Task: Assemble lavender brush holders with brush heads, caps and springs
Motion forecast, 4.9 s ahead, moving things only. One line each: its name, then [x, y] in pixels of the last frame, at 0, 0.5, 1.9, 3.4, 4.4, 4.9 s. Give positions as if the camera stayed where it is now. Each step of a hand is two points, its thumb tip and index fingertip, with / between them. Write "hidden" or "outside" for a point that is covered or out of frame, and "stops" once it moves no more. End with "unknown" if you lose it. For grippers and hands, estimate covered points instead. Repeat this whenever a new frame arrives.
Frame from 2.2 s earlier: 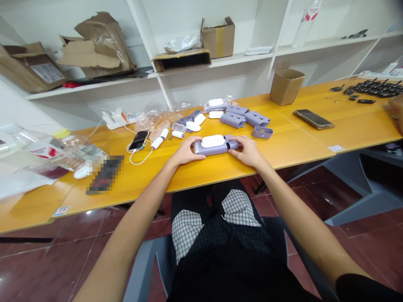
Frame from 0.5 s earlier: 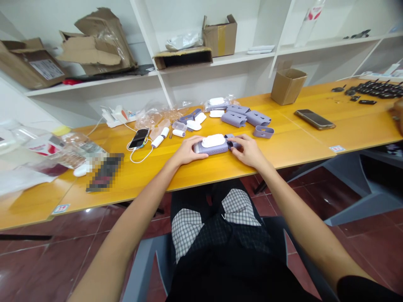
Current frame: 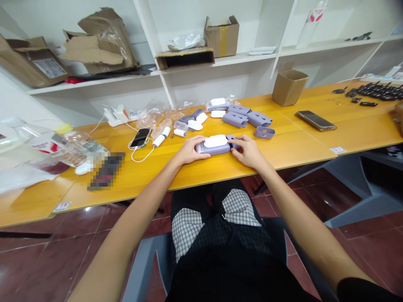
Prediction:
left hand: [210, 157]/[210, 141] [210, 156]/[207, 138] [209, 159]/[207, 141] [210, 158]/[208, 137] stops
right hand: [232, 149]/[226, 142] [230, 152]/[228, 137] [226, 157]/[225, 139] [230, 149]/[232, 134] [229, 144]/[235, 131] [228, 145]/[234, 132]

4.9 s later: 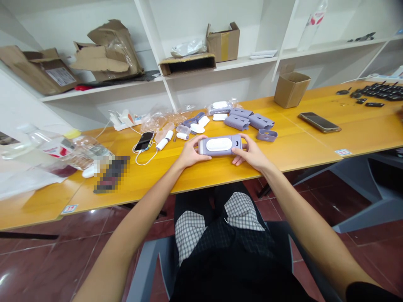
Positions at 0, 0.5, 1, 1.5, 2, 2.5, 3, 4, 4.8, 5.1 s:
lavender end cap: [237, 143] [238, 144] [238, 144] [237, 145] [232, 146] [231, 147] [230, 147] stops
left hand: [212, 159]/[208, 138] [213, 159]/[208, 138] [212, 161]/[208, 140] [212, 161]/[209, 140] [206, 158]/[205, 139] [206, 159]/[204, 139] [206, 158]/[204, 139] [201, 159]/[194, 146] [197, 165]/[195, 154] [197, 165]/[194, 154]
right hand: [230, 148]/[235, 135] [230, 148]/[235, 135] [231, 149]/[234, 136] [229, 149]/[233, 136] [232, 157]/[230, 134] [232, 158]/[230, 139] [231, 156]/[230, 138] [231, 154]/[233, 143] [229, 156]/[231, 147] [229, 157]/[230, 137]

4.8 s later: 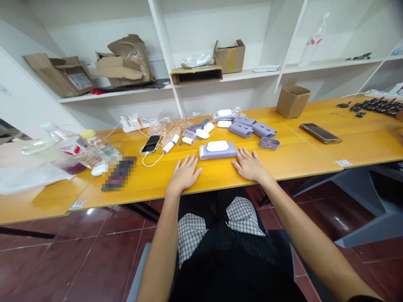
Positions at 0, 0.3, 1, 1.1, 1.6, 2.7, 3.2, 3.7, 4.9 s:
lavender brush holder with white oval top: [217, 150] [217, 150] [215, 148] [219, 148] [230, 147] [269, 118] [256, 114] stops
right hand: [233, 161]/[235, 152] [233, 162]/[234, 143] [223, 156]/[214, 137] [227, 156]/[217, 138] [238, 156]/[222, 142] [267, 122]/[275, 110] [255, 119]/[262, 110] [239, 129]/[237, 114] [231, 168]/[231, 156]

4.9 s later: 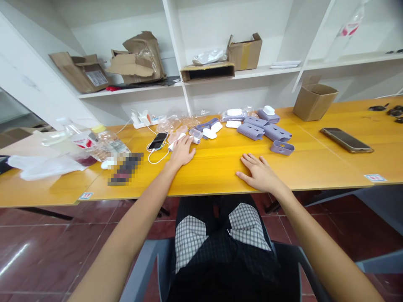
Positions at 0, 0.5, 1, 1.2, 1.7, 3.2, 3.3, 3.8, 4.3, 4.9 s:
lavender holder with keyhole slot: [251, 132] [251, 132] [238, 147] [230, 146] [217, 140] [227, 145] stops
small white roller: [195, 140] [195, 140] [194, 142] [196, 144] [203, 145] [210, 147] stops
left hand: [194, 148]/[194, 138] [195, 149]/[195, 138] [194, 149]/[196, 141] [196, 147]/[200, 144] [205, 141]/[206, 138] [209, 153]/[210, 142] stops
right hand: [237, 172]/[238, 158] [261, 144]/[261, 131] [243, 144]/[234, 141] [236, 143]/[227, 139] [216, 148]/[213, 136] [226, 154]/[220, 141] [224, 156]/[220, 140] [225, 152]/[223, 136] [224, 155]/[222, 137] [223, 155]/[221, 138]

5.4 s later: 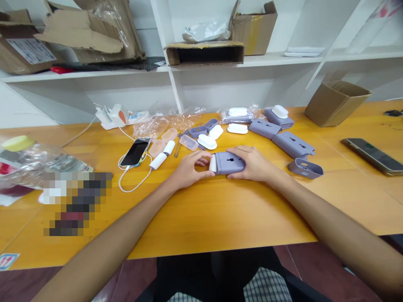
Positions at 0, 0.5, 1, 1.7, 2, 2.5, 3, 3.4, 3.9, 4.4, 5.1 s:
small white roller: [213, 164] [194, 160] [194, 160] [177, 159] [209, 166] [210, 165] [210, 166] [210, 168] [210, 168] [211, 168] [219, 162]
smartphone in light blue case: [135, 153] [129, 149] [125, 146] [120, 154] stops
white charging cable: [132, 190] [131, 183] [131, 179] [123, 186] stops

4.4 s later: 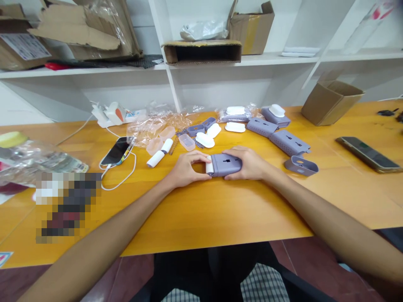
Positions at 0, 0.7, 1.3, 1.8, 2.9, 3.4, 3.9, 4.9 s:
lavender holder with keyhole slot: [227, 165] [232, 158] [231, 158] [231, 158] [233, 158] [234, 154] [234, 154] [233, 159]
small white roller: [209, 165] [217, 159] stops
left hand: [213, 177]/[212, 164] [220, 170]/[221, 156] [216, 167]/[220, 156] [217, 168]/[218, 157] [217, 167]/[212, 159] [215, 166]/[209, 157] [215, 165]/[210, 159] [216, 169]/[211, 157]
right hand: [226, 179]/[220, 155] [233, 172]/[227, 148] [231, 171]/[226, 148] [231, 172]/[226, 148] [232, 170]/[227, 148] [232, 169]/[228, 144] [232, 169]/[227, 143] [231, 173]/[225, 149]

